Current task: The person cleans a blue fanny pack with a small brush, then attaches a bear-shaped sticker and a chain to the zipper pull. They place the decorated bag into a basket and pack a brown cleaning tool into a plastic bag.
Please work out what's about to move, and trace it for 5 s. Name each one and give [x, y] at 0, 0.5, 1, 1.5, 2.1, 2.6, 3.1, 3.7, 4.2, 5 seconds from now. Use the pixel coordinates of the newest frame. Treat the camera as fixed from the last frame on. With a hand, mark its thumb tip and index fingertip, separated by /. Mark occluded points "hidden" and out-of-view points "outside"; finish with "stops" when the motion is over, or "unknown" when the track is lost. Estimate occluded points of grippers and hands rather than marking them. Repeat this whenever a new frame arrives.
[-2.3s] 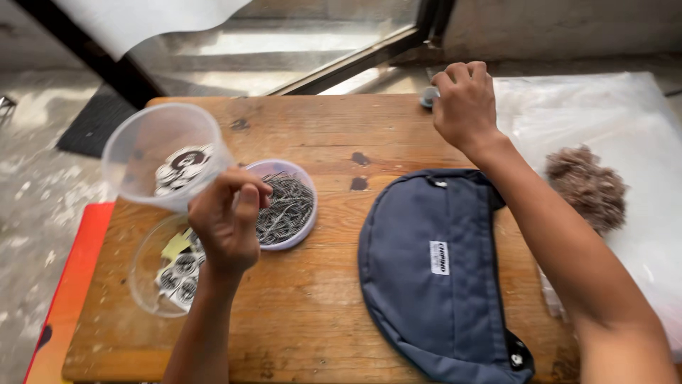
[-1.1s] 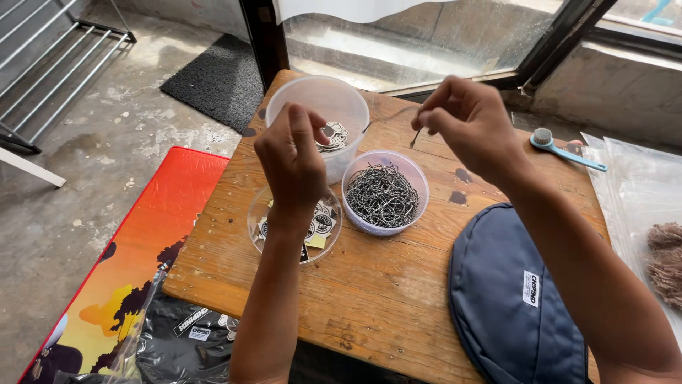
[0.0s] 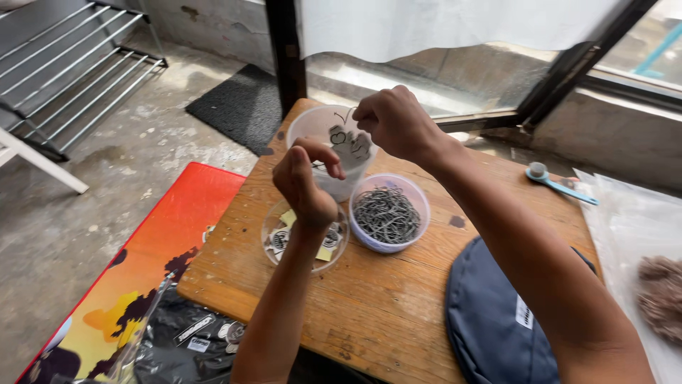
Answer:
black-and-white chain cord: [345, 117] [359, 124] hidden hidden [645, 326] [600, 303] [576, 325] [572, 330] [565, 330] [558, 337]
bear-shaped paper tag: [350, 142] [390, 155] [440, 170] [502, 190] [574, 324] [562, 311] [560, 322] [564, 323] [558, 312] [560, 310]
left hand: [290, 148]/[336, 164] [311, 151]/[350, 169] [290, 142]/[331, 157] [474, 222]/[465, 212] [561, 327]/[549, 317] [547, 317]/[546, 308] [550, 329]/[551, 327] [548, 326]/[556, 322] [570, 332]/[571, 329] [570, 329]/[571, 327]
right hand: [361, 119]/[352, 121] [367, 141]/[363, 131] [336, 162]/[338, 158] [543, 196]/[531, 176] [663, 333]/[662, 326] [609, 315]/[609, 314] [578, 333]/[582, 334] [581, 337]/[578, 330] [571, 338]/[569, 337] [563, 343]/[559, 343]

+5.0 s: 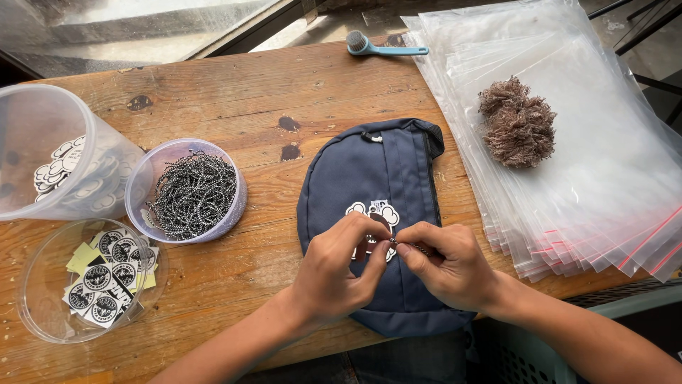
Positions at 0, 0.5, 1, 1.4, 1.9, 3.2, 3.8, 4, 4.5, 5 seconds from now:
black-and-white chain cord: [395, 243] [391, 247] [412, 242] [431, 230] [413, 230] [400, 238] [398, 239] [398, 240] [401, 235] [399, 241]
bear-shaped paper tag: [372, 227] [371, 226] [373, 230] [374, 234] [383, 243] [393, 237] [392, 231] [392, 232] [384, 242] [385, 248]
left hand: [388, 242]/[385, 242] [387, 250]/[382, 251] [379, 239]/[384, 239] [370, 241]/[359, 206] [386, 245]/[380, 225] [391, 244]/[385, 245] [384, 239]/[384, 239] [383, 238]/[384, 237] [392, 243]/[382, 243] [395, 251]/[384, 249]
right hand: [400, 248]/[399, 248] [395, 246]/[395, 241] [417, 236]/[415, 241] [433, 222]/[438, 230] [421, 225]/[424, 232] [403, 241]/[407, 234] [403, 247]/[413, 235] [406, 244]/[417, 239] [411, 240]/[429, 240] [400, 247]/[426, 250]

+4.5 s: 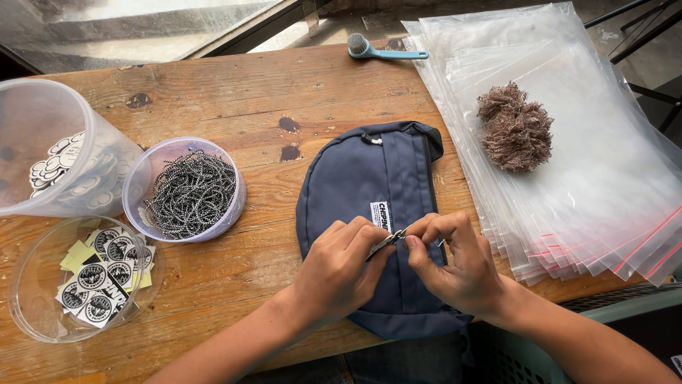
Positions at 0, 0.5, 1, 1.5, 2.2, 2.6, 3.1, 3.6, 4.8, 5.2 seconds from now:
black-and-white chain cord: [402, 236] [399, 242] [402, 238] [401, 237] [398, 240] [396, 240] [412, 224] [411, 242] [421, 249] [419, 248]
bear-shaped paper tag: [385, 243] [385, 249] [387, 245] [385, 242] [386, 247] [374, 245] [383, 235] [383, 246] [365, 255] [362, 254]
left hand: [392, 244]/[383, 244] [395, 252]/[384, 250] [394, 247]/[388, 244] [390, 242]/[385, 243] [393, 247]/[388, 246] [383, 238]/[386, 240] [383, 244]/[389, 239] [383, 251]/[384, 251] [401, 309]/[418, 301] [393, 303]/[409, 291]
right hand: [411, 242]/[430, 241] [401, 249]/[427, 251] [406, 248]/[424, 246] [406, 248]/[424, 249] [401, 248]/[419, 241] [401, 241]/[392, 231] [429, 214]/[423, 214] [435, 232]/[431, 234] [467, 296]/[466, 287] [472, 297]/[469, 289]

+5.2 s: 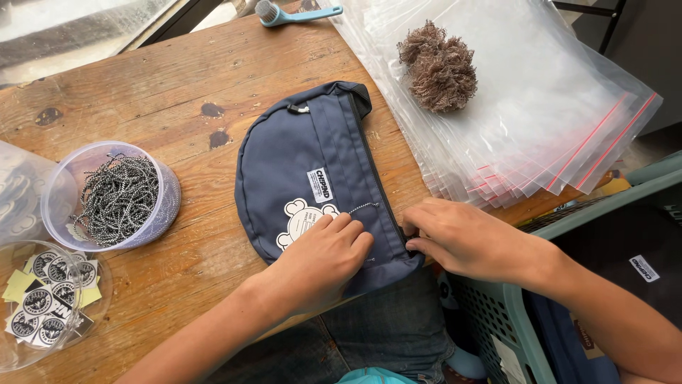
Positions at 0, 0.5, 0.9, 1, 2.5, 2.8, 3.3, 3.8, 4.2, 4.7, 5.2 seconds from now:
black-and-white chain cord: [360, 207] [338, 199] [340, 198] [340, 199] [339, 199] [338, 201] [338, 200] [341, 202] stops
bear-shaped paper tag: [305, 224] [316, 236] [318, 235] [317, 235] [319, 238] [319, 239] [319, 238] [321, 241] stops
left hand: [344, 265]/[357, 250] [401, 245]/[405, 242] [399, 245]/[402, 246] [399, 246]/[402, 248] [402, 247]/[407, 243] [404, 245]/[404, 242] [402, 248]/[410, 240] [411, 242]/[406, 244] [411, 246]/[410, 242] [410, 246]/[404, 248] [409, 243]/[406, 247]
right hand: [413, 242]/[409, 235] [416, 233]/[407, 232] [420, 229]/[411, 229] [421, 229]/[414, 229] [435, 230]/[426, 229] [437, 239]/[426, 241] [436, 239]/[424, 242] [430, 231]/[416, 232] [424, 229]/[413, 229] [423, 259]/[429, 251] [420, 246]/[420, 243]

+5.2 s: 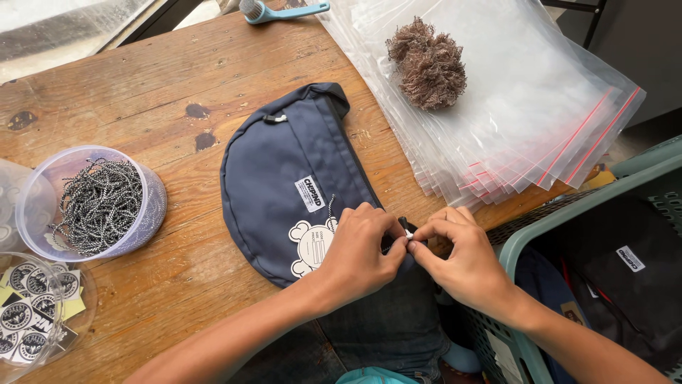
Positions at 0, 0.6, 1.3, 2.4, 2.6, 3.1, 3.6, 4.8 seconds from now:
black-and-white chain cord: [330, 207] [327, 208] [364, 249] [372, 244] [371, 237] [373, 241] [369, 242] [389, 247]
bear-shaped paper tag: [313, 246] [311, 247] [329, 254] [343, 251] [338, 238] [340, 246] [345, 250] [351, 233]
left hand: [402, 242]/[399, 247] [401, 242]/[399, 246] [324, 260]/[323, 226] [330, 256]/[335, 239] [348, 243]/[348, 249] [356, 263]/[354, 252] [358, 275]/[366, 249] [384, 241]/[381, 230]
right hand: [413, 245]/[413, 242] [410, 247]/[414, 251] [395, 250]/[400, 257] [396, 247]/[399, 255] [398, 250]/[402, 253] [396, 258]/[399, 259] [383, 258]/[391, 263] [395, 255]/[391, 249]

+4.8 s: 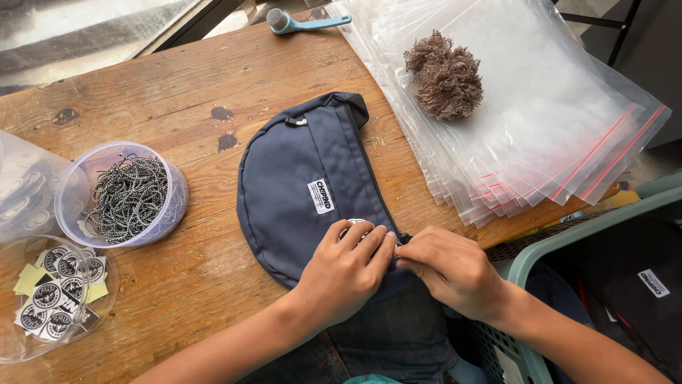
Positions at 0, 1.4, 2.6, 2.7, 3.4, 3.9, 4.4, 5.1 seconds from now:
black-and-white chain cord: [396, 253] [394, 239] [394, 229] [394, 227] [394, 237] [396, 236] [401, 227] [398, 239]
bear-shaped paper tag: [360, 237] [371, 254] stops
right hand: [403, 261]/[399, 255] [404, 237]/[402, 222] [400, 242]/[407, 215] [398, 247]/[402, 227] [425, 236]/[422, 219] [427, 236]/[426, 241] [406, 228]/[402, 212] [403, 234]/[396, 234]

